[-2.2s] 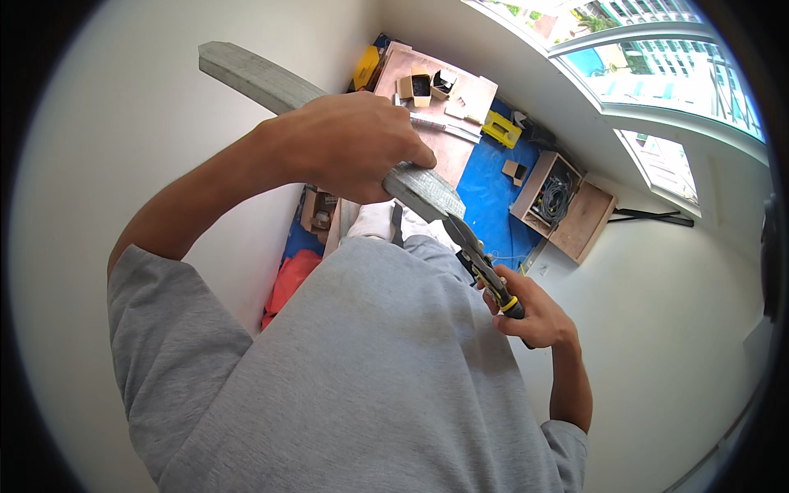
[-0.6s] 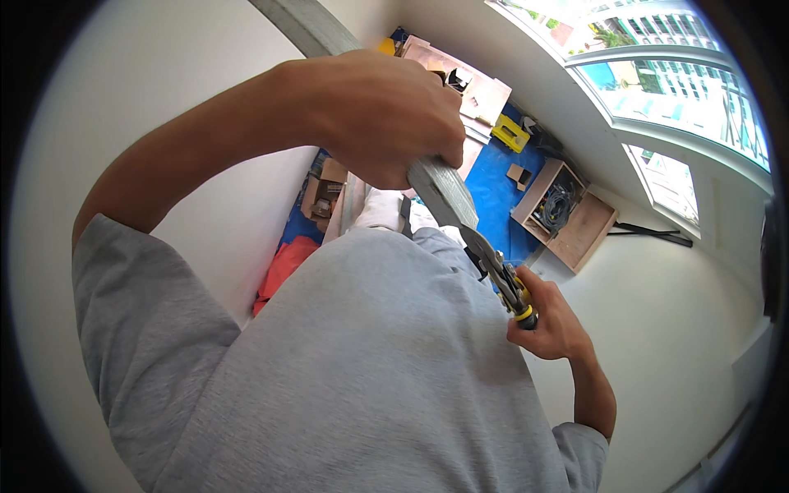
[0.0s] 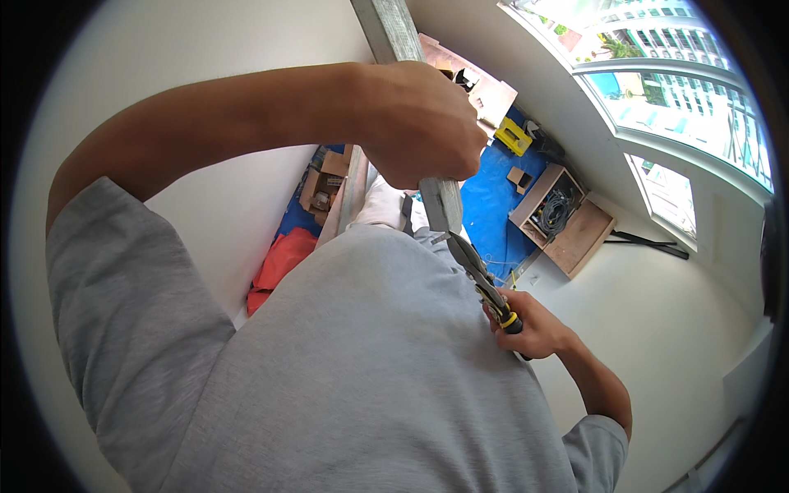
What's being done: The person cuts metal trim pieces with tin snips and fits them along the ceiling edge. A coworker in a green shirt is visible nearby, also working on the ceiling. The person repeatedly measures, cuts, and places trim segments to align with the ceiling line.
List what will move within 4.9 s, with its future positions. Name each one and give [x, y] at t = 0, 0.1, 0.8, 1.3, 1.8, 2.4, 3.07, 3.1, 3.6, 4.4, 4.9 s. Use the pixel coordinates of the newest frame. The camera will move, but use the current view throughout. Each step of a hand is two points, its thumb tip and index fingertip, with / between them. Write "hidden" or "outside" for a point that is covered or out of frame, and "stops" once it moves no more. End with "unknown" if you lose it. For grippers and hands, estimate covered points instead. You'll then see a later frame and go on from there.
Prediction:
short gray metal channel: [409, 80] [407, 79] [366, 78] [355, 80] [358, 76] [355, 90] [383, 70] [383, 71] [382, 61] [388, 41] [370, 118]
yellow and black tin snips: [486, 286] [483, 282] [485, 245] [494, 250] [500, 248] [497, 249] [481, 268] [482, 269] [483, 251] [505, 261] [524, 227]
left hand: [405, 159]/[426, 160] [407, 157]/[428, 157] [403, 154]/[434, 138] [409, 149]/[454, 123] [421, 143]/[457, 119] [402, 161]/[422, 150] [411, 143]/[429, 140] [408, 143]/[431, 140] [419, 138]/[467, 129] [433, 102]/[472, 104] [452, 139]/[452, 113]
right hand: [496, 335]/[490, 311] [494, 331]/[489, 308] [487, 294]/[495, 257] [501, 299]/[509, 250] [505, 296]/[519, 260] [508, 286]/[517, 259] [493, 323]/[486, 306] [494, 324]/[485, 307] [494, 295]/[501, 271] [510, 303]/[525, 257] [499, 264]/[497, 223]

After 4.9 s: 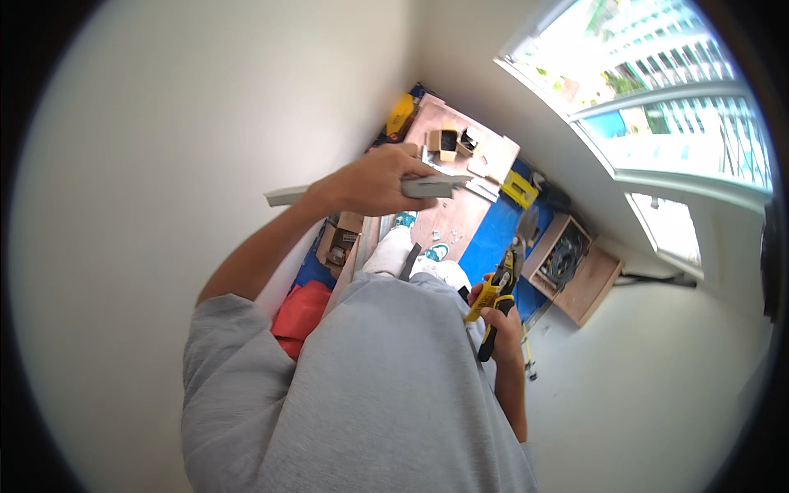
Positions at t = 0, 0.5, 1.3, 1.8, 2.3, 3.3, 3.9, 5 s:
short gray metal channel: [367, 190] [407, 305] [367, 319] [216, 386] outside hidden hidden hidden
yellow and black tin snips: [507, 277] [491, 233] [393, 265] [224, 351] [132, 412] [96, 428] stops
left hand: [433, 206]/[435, 183] [439, 276]/[432, 267] [308, 375]/[306, 371] [220, 409]/[208, 378] outside/[121, 490] unknown
right hand: [483, 311]/[484, 275] [461, 277]/[452, 232] [377, 290]/[367, 256] [213, 358]/[211, 336] [136, 417]/[123, 396] [116, 432]/[96, 412] [114, 431]/[95, 412] [117, 435]/[100, 419]

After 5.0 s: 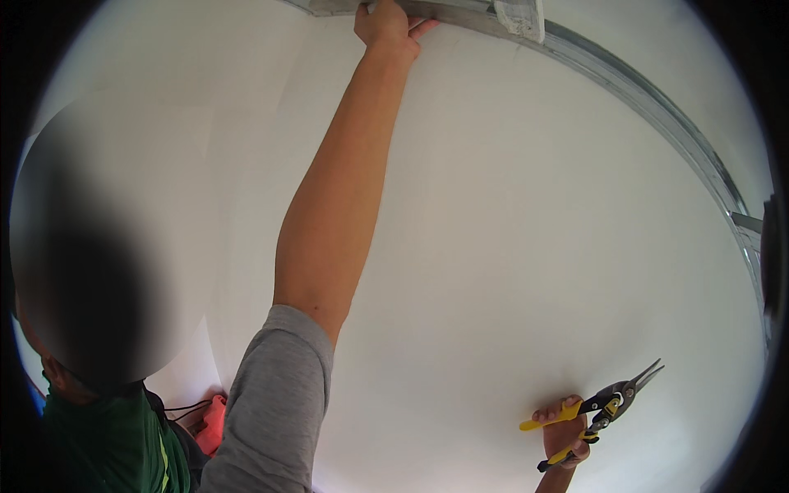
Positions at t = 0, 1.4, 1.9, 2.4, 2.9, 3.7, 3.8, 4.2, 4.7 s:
short gray metal channel: [413, 11] [398, 19] [401, 21] [397, 18] [402, 19] [443, 187] [488, 272] outside outside
yellow and black tin snips: [599, 410] [590, 409] [589, 408] [588, 407] [588, 406] [585, 404] [562, 429] outside hidden
left hand: outside outside/[367, 8] outside/[361, 11] outside/[344, 17] outside/[356, 14] [409, 142]/[450, 135] [486, 231]/[508, 221] [559, 480]/[567, 462] outside
right hand: [575, 445]/[571, 401] [566, 444]/[558, 398] [562, 444]/[558, 397] [563, 442]/[556, 396] [564, 442]/[557, 395] [562, 446]/[554, 398] [538, 473]/[534, 426] outside unknown

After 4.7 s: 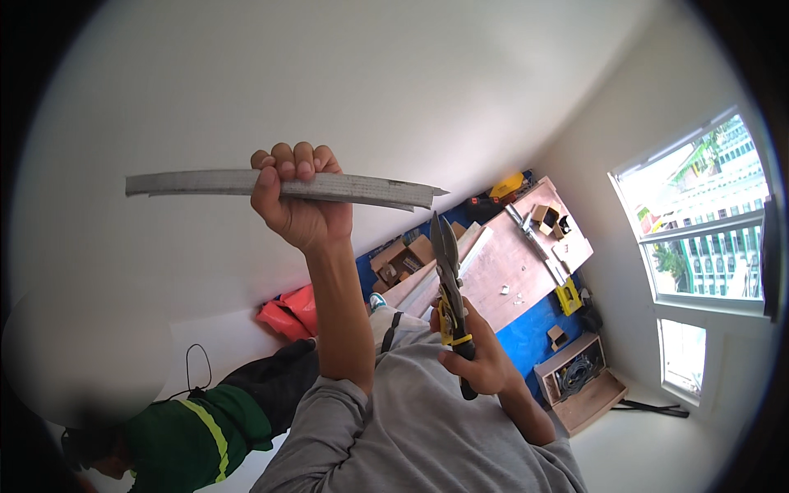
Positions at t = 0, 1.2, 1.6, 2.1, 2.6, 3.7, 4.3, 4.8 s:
short gray metal channel: [290, 185] [417, 265] [422, 270] [407, 274] hidden [396, 285] [396, 273] [425, 274]
yellow and black tin snips: [451, 302] [502, 291] [507, 295] [516, 309] [516, 311] [497, 320] [490, 326] [497, 336]
left hand: [261, 170]/[260, 172] [413, 291]/[431, 248] [417, 297]/[437, 253] [403, 298]/[428, 256] unknown
right hand: [436, 358]/[436, 300] [482, 343]/[486, 292] [492, 351]/[495, 292] [503, 356]/[508, 304] [509, 363]/[505, 312] [486, 362]/[487, 325] [477, 359]/[478, 337] [484, 369]/[486, 335]

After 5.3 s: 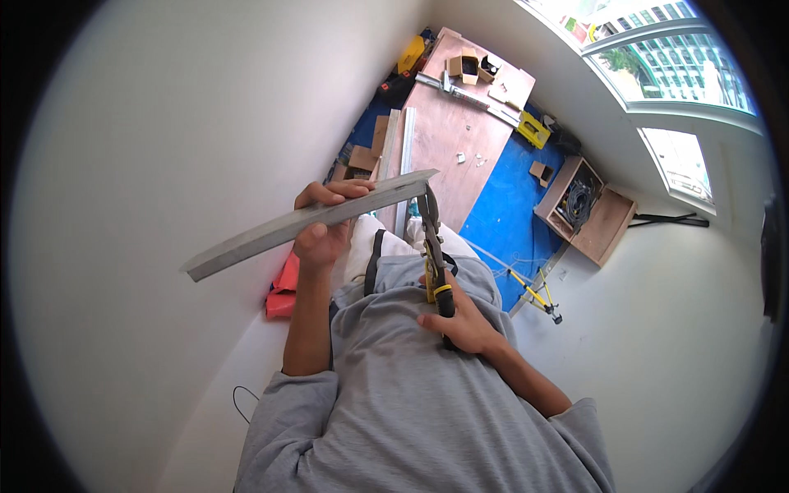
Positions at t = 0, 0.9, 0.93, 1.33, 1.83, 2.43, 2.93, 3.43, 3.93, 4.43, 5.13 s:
short gray metal channel: [311, 219] [371, 149] [383, 145] [461, 125] [454, 127] [440, 137] [434, 139] [433, 139] [443, 138] stops
yellow and black tin snips: [436, 265] [455, 243] [459, 237] [493, 190] [474, 166] [460, 176] [458, 176] [450, 173] stops
left hand: [318, 230]/[336, 201] [375, 162]/[388, 150] [388, 156]/[398, 146] [458, 127]/[462, 130] [453, 128]/[455, 132] [443, 141]/[440, 143] [436, 144]/[439, 146] [433, 139]/[437, 142] [448, 161]/[447, 174] [441, 170]/[441, 185] [442, 171]/[442, 187]
right hand: [421, 322]/[429, 264] [433, 279]/[436, 263] [441, 269]/[444, 255] [483, 200]/[489, 198] [468, 172]/[473, 173] [454, 181]/[458, 182] [453, 180]/[457, 183] [445, 174]/[448, 181] stops

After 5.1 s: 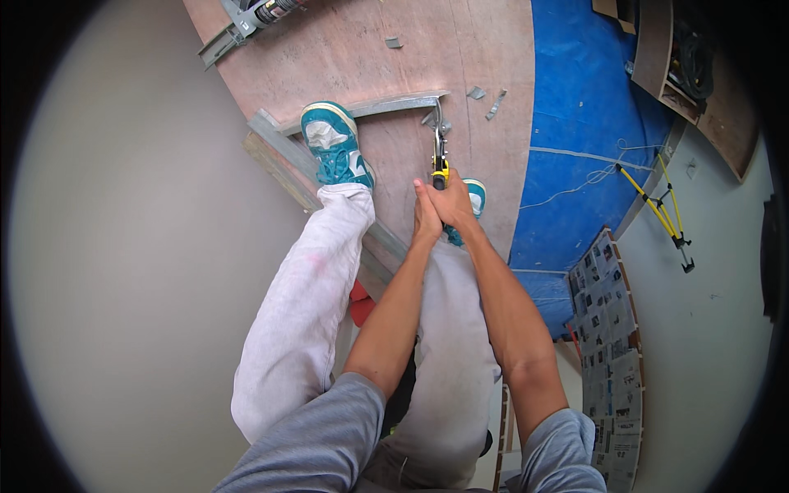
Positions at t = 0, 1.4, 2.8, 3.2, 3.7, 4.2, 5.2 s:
left hand: [412, 180]/[440, 186] [416, 179]/[447, 182] [421, 178]/[449, 186] [420, 178]/[449, 183] [419, 178]/[450, 189] [423, 176]/[449, 185] [407, 104]/[406, 89]
right hand: [421, 185]/[442, 179] [429, 182]/[444, 179] [429, 180]/[444, 166] [431, 180]/[445, 169] [432, 179]/[444, 172] [432, 180]/[443, 173] [442, 185]/[444, 162]

